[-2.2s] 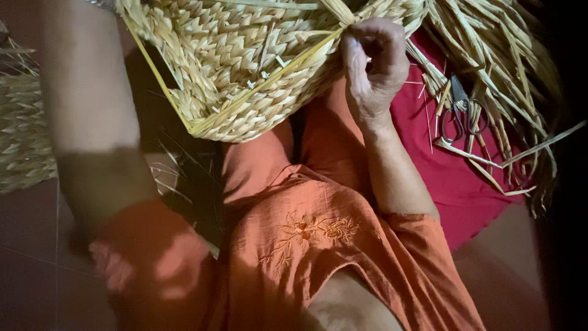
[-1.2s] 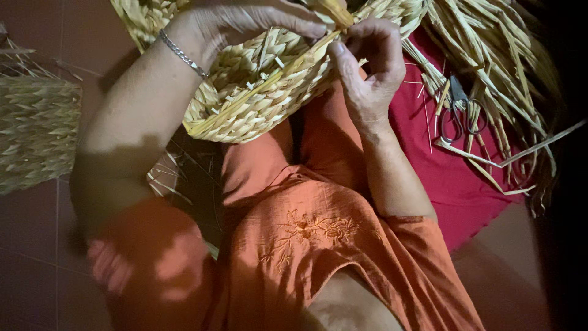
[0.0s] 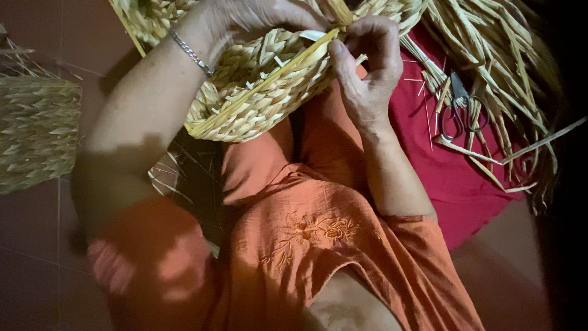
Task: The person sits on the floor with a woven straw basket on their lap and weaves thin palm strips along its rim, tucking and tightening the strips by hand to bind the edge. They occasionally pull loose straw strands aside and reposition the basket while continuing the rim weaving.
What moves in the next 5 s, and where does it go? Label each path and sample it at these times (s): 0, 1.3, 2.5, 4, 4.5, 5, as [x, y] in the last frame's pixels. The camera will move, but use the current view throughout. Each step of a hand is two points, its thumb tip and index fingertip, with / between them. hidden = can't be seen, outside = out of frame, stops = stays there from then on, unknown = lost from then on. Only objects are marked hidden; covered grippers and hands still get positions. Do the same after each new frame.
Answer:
pale palm weaving strip: [313, 35] [315, 33] [324, 29] [356, 100] [366, 113] [355, 97]
left hand: [327, 30]/[345, 26] [335, 34]/[350, 30] [336, 33]/[347, 35] [335, 43]/[352, 35] [339, 44]/[348, 29] [336, 51]/[330, 29]
right hand: [335, 43]/[355, 30] [334, 42]/[355, 41] [340, 39]/[350, 35] [375, 176]/[379, 165] [383, 197]/[393, 192] [367, 110]/[362, 90]

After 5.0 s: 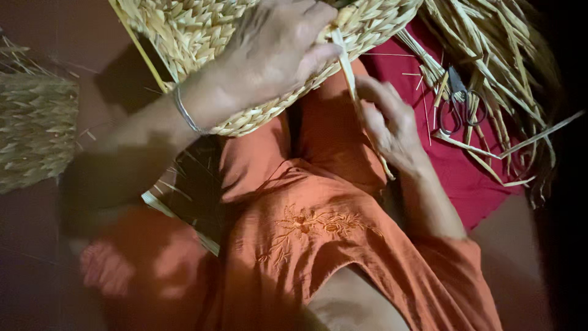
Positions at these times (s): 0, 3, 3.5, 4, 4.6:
pale palm weaving strip: [353, 92] hidden [316, 14] [305, 11] [304, 10]
right hand: [365, 105]/[360, 85] [323, 67]/[324, 43] [324, 66]/[328, 41] [333, 64]/[330, 37] [331, 66]/[334, 41]

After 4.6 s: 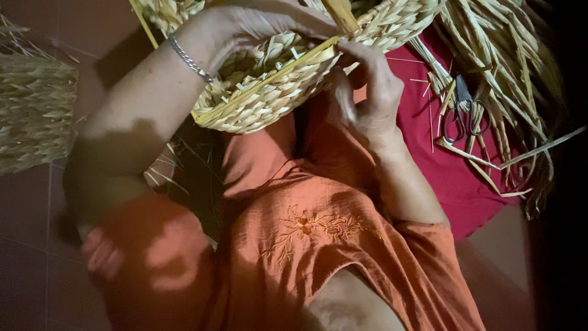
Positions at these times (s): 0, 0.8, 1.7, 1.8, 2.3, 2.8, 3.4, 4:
pale palm weaving strip: [317, 9] [351, 76] [359, 110] [358, 112] [332, 89] [322, 111] [339, 88] [349, 102]
left hand: [335, 34]/[345, 34] [334, 38]/[343, 41] [349, 43]/[342, 33] [350, 44]/[338, 32] [329, 56]/[317, 55] [339, 71]/[344, 46] [338, 47]/[331, 46] [326, 83]/[330, 55]
right hand: [340, 68]/[346, 43] [368, 101]/[370, 104] [381, 177]/[381, 150] [381, 148]/[386, 115] [325, 123]/[341, 137] [314, 120]/[329, 130] [337, 117]/[351, 133] [346, 153]/[362, 168]

